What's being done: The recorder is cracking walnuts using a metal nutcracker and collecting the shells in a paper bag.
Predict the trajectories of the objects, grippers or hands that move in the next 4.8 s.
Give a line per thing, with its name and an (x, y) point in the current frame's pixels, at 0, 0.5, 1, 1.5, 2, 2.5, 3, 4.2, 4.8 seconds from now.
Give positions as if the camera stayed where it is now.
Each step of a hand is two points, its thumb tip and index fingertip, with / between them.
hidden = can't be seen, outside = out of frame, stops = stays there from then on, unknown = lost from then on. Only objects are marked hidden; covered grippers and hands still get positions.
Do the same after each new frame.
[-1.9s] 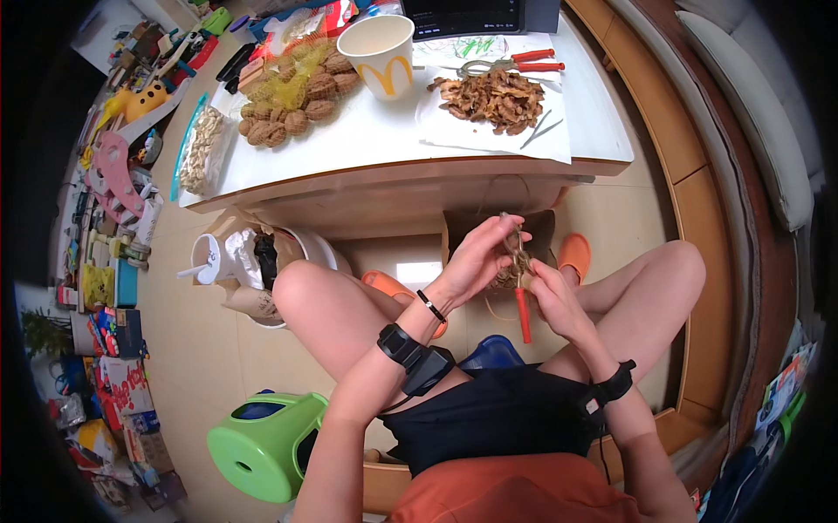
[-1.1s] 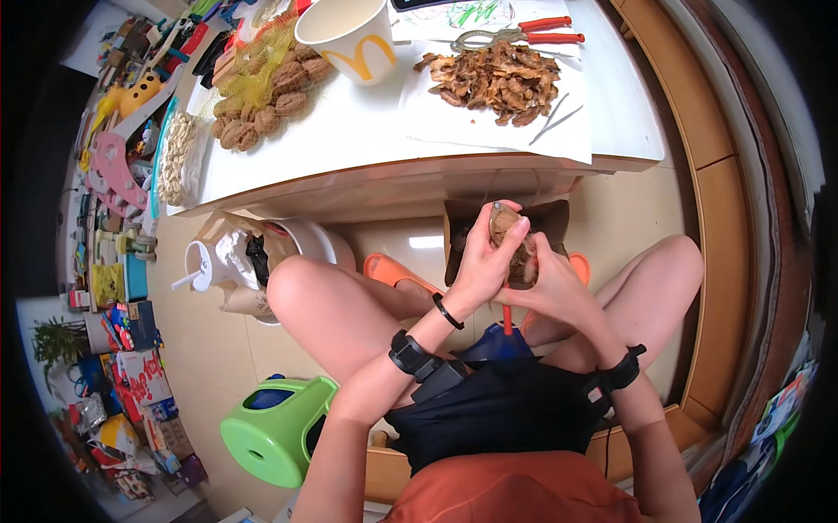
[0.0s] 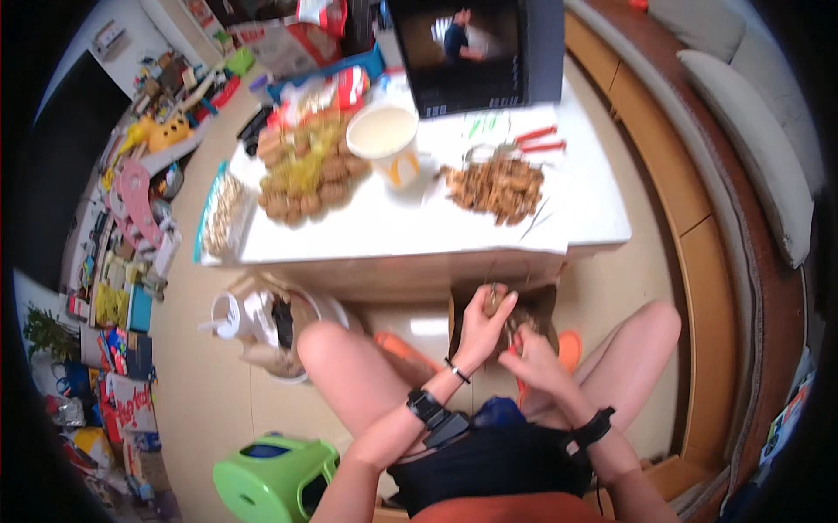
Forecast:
red-handled metal nutcracker: (509, 337) (515, 339) (511, 332) (502, 343) (490, 338) (497, 328) (500, 338) (508, 330) (507, 336)
left hand: (513, 297)/(505, 293) (516, 302)/(514, 297) (510, 289)/(505, 289) (509, 295)/(503, 296) (480, 269)/(486, 293) (485, 260)/(491, 281) (492, 277)/(500, 294) (509, 298)/(506, 293) (519, 294)/(518, 292)
right hand: (501, 356)/(519, 343) (521, 349)/(522, 347) (510, 358)/(521, 340) (495, 373)/(518, 355) (483, 357)/(506, 337) (487, 349)/(508, 328) (497, 353)/(509, 346) (499, 355)/(530, 335) (505, 365)/(536, 334)

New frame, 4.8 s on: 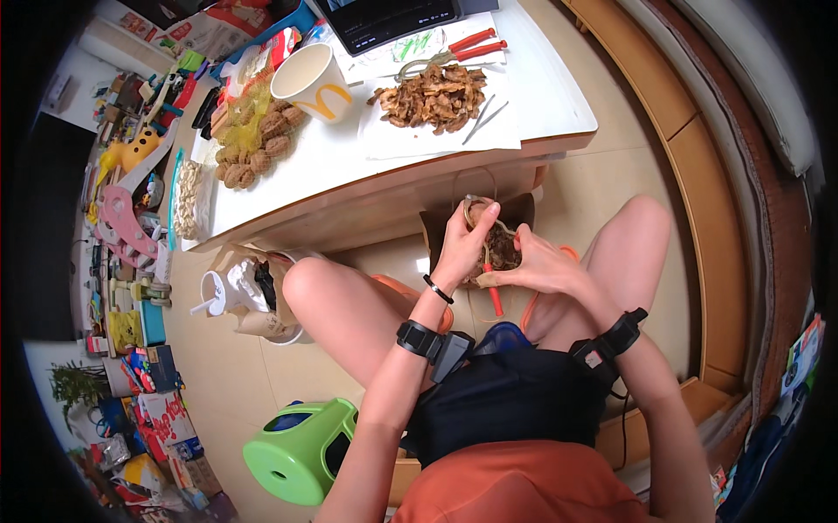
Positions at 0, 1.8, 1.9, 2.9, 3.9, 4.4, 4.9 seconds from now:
red-handled metal nutcracker: (488, 254) (483, 248) (483, 248) (474, 256) (467, 254) (476, 256) (506, 251)
left hand: (493, 206)/(493, 205) (489, 203)/(491, 199) (488, 203)/(492, 199) (471, 203)/(480, 211) (471, 192)/(463, 206) (472, 195)/(467, 213) (460, 194)/(495, 209)
right hand: (488, 284)/(522, 248) (488, 269)/(508, 225) (488, 269)/(509, 226) (475, 279)/(498, 236) (463, 289)/(494, 241) (472, 289)/(498, 249) (518, 267)/(493, 276)

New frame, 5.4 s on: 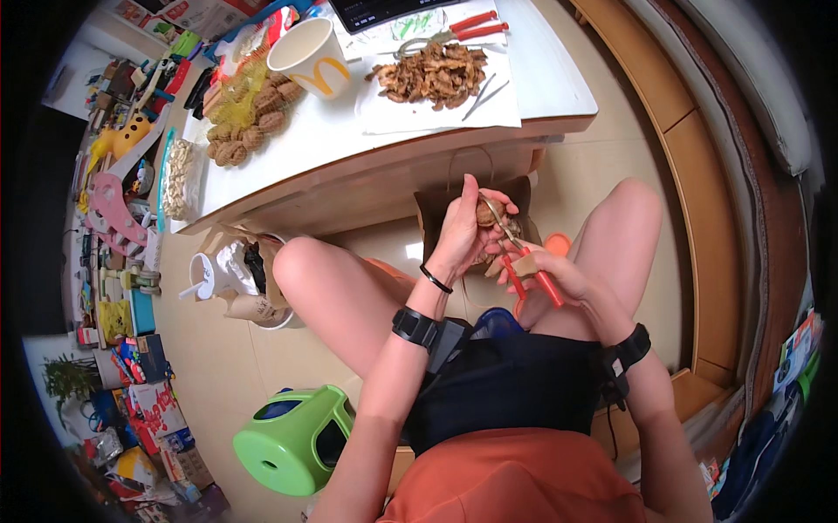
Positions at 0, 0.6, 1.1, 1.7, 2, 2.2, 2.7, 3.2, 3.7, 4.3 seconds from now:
red-handled metal nutcracker: (508, 242) (496, 236) (505, 237) (499, 233) (496, 229) (492, 228) (488, 224) (483, 220) (496, 236) (489, 244)
walnut: (487, 212) (465, 213) (471, 213) (473, 207) (467, 205) (466, 203) (468, 199) (462, 204) (476, 201) (472, 202)
left hand: (463, 173)/(504, 200) (456, 174)/(485, 209) (442, 172)/(482, 202) (444, 172)/(482, 194) (442, 170)/(477, 194) (436, 169)/(475, 189) (434, 169)/(482, 175) (431, 177)/(473, 188) (433, 175)/(482, 188) (493, 193)/(486, 185)
right hand: (518, 255)/(496, 247) (509, 238)/(477, 250) (508, 245)/(483, 239) (500, 241)/(483, 235) (500, 235)/(482, 243) (493, 239)/(474, 238) (484, 246)/(481, 239) (485, 255)/(491, 224) (508, 246)/(520, 244) (500, 252)/(515, 246)

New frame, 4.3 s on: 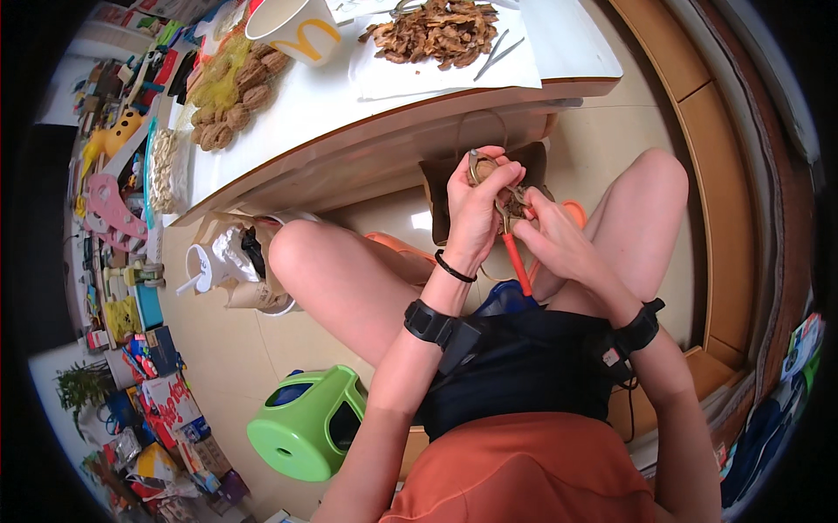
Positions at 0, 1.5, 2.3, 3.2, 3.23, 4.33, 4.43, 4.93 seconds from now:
left hand: (510, 161)/(501, 151) (497, 155)/(495, 155) (487, 152)/(493, 168) (478, 154)/(487, 167) (478, 157)/(487, 169) (474, 151)/(496, 168) (509, 160)/(500, 168) (504, 158)/(499, 162)
right hand: (517, 225)/(532, 218) (513, 232)/(523, 219) (516, 231)/(531, 220) (504, 241)/(523, 216) (503, 242)/(522, 219) (516, 230)/(532, 231) (517, 230)/(533, 228) (508, 258)/(532, 225)

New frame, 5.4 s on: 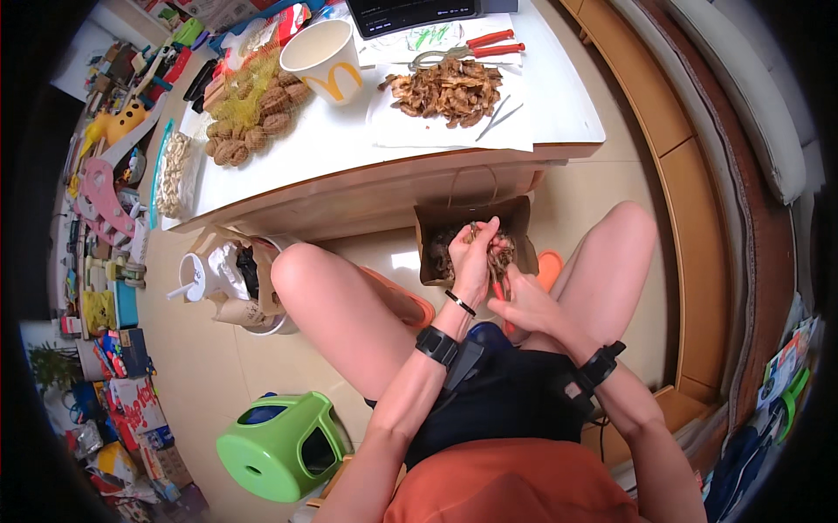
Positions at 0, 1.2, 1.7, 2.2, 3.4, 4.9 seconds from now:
red-handled metal nutcracker: (496, 276) (498, 255) (492, 256) (483, 263) (480, 245) (489, 243)
left hand: (493, 218)/(488, 230) (464, 197)/(477, 219) (473, 193)/(476, 209) (456, 188)/(466, 209) (449, 185)/(471, 211) (446, 187)/(477, 202)
right hand: (491, 302)/(512, 284) (497, 279)/(511, 268) (499, 264)/(501, 267) (484, 292)/(498, 268) (479, 273)/(479, 278) (492, 258)/(486, 266)

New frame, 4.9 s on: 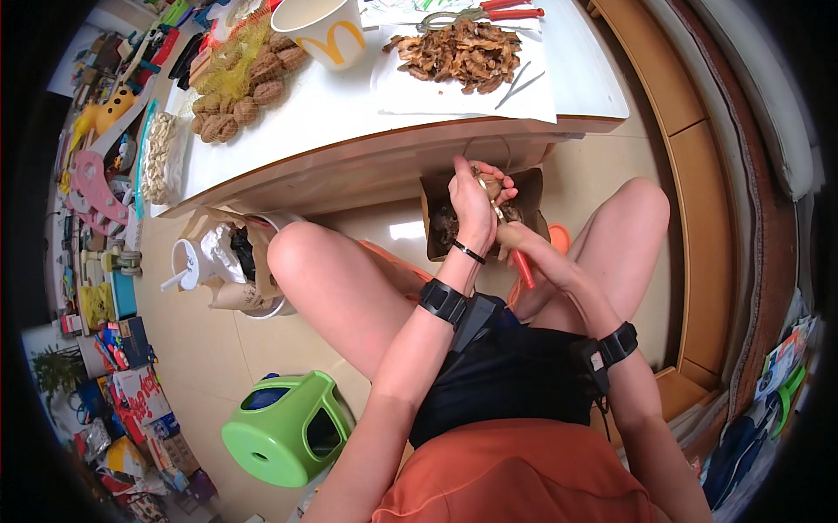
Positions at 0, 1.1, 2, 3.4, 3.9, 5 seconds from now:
red-handled metal nutcracker: (500, 217) (479, 239) (491, 222) (498, 228) (493, 238) (493, 253)
walnut: (488, 187) hidden (479, 197) (478, 189) (478, 190) (481, 212)
left hand: (454, 156)/(487, 173) (468, 161)/(471, 189) (458, 166)/(491, 182) (450, 171)/(483, 180) (495, 183)/(497, 185) (492, 207)/(498, 206)
right hand: (503, 233)/(496, 241) (470, 254)/(480, 251) (488, 246)/(491, 251) (506, 242)/(527, 233) (492, 263)/(530, 234) (492, 275)/(524, 243)

